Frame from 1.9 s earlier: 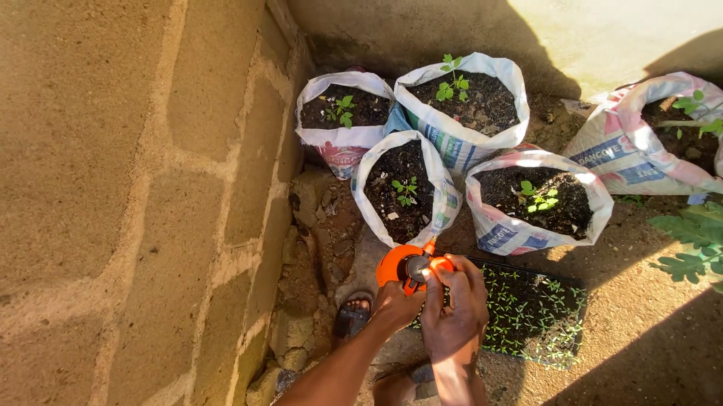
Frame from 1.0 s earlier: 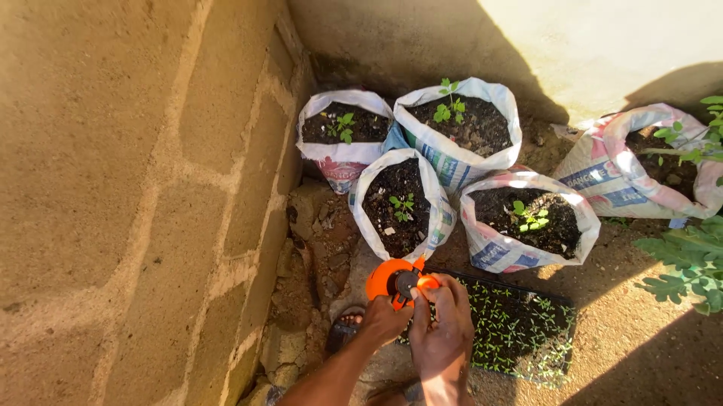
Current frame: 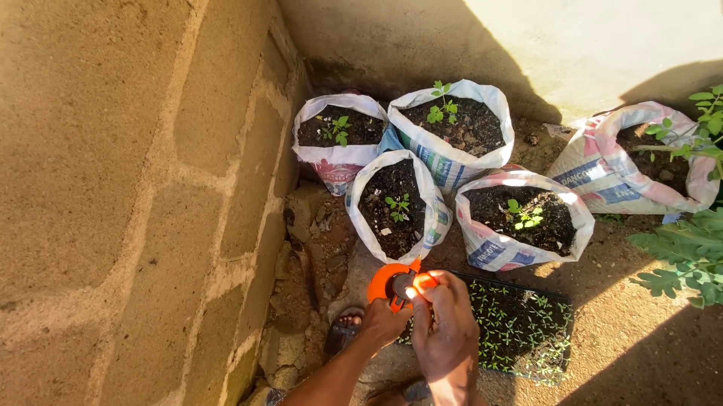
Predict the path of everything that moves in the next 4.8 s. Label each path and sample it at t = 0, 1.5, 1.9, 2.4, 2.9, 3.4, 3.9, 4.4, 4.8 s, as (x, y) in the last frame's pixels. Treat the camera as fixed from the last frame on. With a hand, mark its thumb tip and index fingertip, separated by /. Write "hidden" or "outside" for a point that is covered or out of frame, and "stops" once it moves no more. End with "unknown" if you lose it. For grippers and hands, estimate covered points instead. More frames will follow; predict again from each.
orange pump sprayer: (398, 288) (396, 287) (398, 287) (397, 289) (387, 302) (381, 312) (388, 306) stops
left hand: (410, 311)/(393, 320) (410, 314)/(397, 320) (411, 315)/(393, 316) (410, 317)/(393, 314) (401, 318)/(387, 330) (406, 326)/(379, 327) (409, 318)/(389, 312) (408, 321)/(388, 316) (405, 319)/(379, 326)
right hand: (417, 292)/(425, 290) (420, 293)/(430, 292) (419, 294)/(431, 291) (415, 301)/(424, 300) (397, 315)/(407, 311) (393, 309)/(401, 306) (395, 317)/(405, 313) (393, 295)/(398, 292) (391, 313)/(400, 308)

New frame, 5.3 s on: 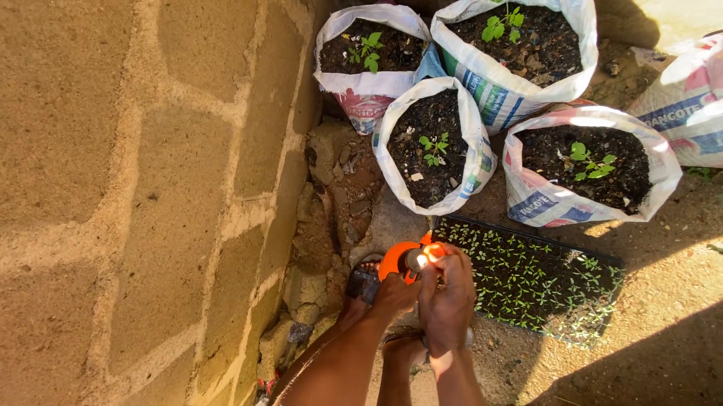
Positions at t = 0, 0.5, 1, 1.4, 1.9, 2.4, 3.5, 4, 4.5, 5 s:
orange pump sprayer: (407, 265) (410, 270) (413, 267) (409, 276) (421, 253) (410, 268) (416, 268) (412, 272) (415, 274) (421, 271)
left hand: (427, 280)/(395, 279) (429, 289)/(408, 295) (429, 290)/(407, 298) (426, 287)/(403, 298) (434, 276)/(413, 273) (422, 293)/(418, 292) (423, 295)/(422, 298) (429, 292)/(425, 300) (430, 301)/(427, 303) (426, 291)/(423, 301)
right hand: (425, 262)/(429, 263) (420, 293)/(430, 287) (425, 275)/(431, 276) (428, 293)/(433, 293) (477, 289)/(468, 270) (444, 256)/(429, 254) (436, 264)/(429, 258) (440, 279)/(431, 270) (443, 269)/(437, 259) (452, 280)/(443, 269)

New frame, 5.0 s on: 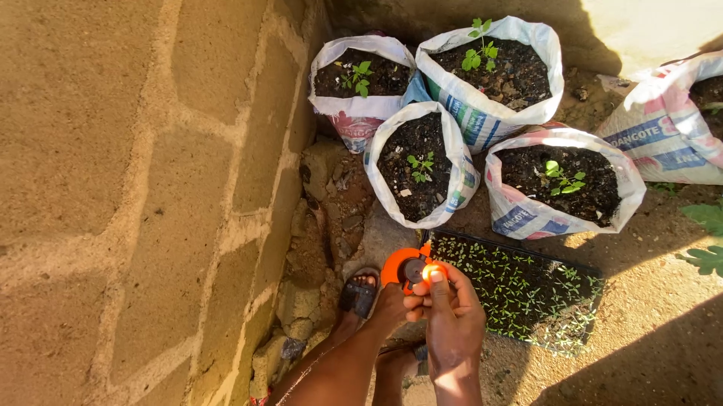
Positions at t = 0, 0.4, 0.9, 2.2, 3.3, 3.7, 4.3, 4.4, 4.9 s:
orange pump sprayer: (408, 272) (402, 276) (402, 272) (386, 267) (350, 203) (349, 209) stops
left hand: (414, 293)/(412, 303) (417, 306)/(412, 309) (417, 301)/(401, 305) (410, 295)/(387, 290) (383, 222)/(379, 238) (380, 221)/(377, 240) (381, 213)/(378, 224) (382, 212)/(379, 227) (379, 213)/(379, 218)
right hand: (434, 275)/(426, 265) (426, 268)/(422, 261) (433, 278)/(425, 268) (415, 255)/(410, 247) (360, 179)/(358, 174) (355, 178)/(359, 171) (354, 184)/(357, 180) (361, 186)/(365, 183) (356, 177)/(360, 174)

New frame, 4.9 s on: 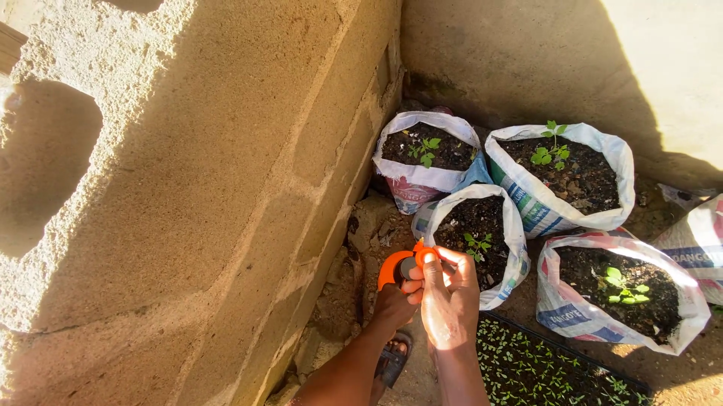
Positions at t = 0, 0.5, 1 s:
orange pump sprayer: (402, 273) (407, 287) (432, 297)
left hand: (422, 278)/(418, 280) (429, 294)/(419, 308) (434, 291)/(430, 302)
right hand: (430, 256)/(430, 251) (433, 267)/(435, 268) (448, 315)/(443, 325)

